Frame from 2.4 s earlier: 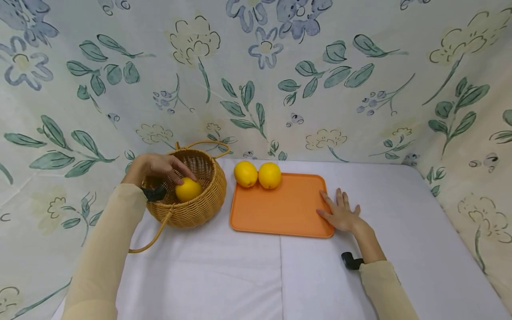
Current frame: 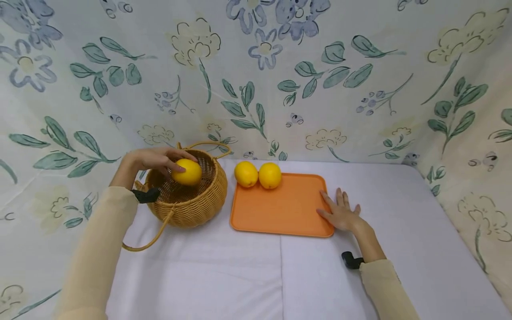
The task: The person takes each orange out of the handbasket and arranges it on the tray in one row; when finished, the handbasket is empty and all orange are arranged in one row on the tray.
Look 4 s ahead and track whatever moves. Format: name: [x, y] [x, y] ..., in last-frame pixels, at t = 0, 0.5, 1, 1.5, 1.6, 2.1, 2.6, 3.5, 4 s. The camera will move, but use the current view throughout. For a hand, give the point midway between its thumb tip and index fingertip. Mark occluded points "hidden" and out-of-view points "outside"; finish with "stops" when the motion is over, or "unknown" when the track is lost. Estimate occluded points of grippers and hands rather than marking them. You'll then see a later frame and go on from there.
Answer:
yellow-orange citrus fruit: [186, 172] [193, 152] [224, 149] [269, 162] [277, 164] [292, 175] stops
left hand: [193, 167] [198, 144] [228, 143] [277, 160] [285, 163] [305, 176] stops

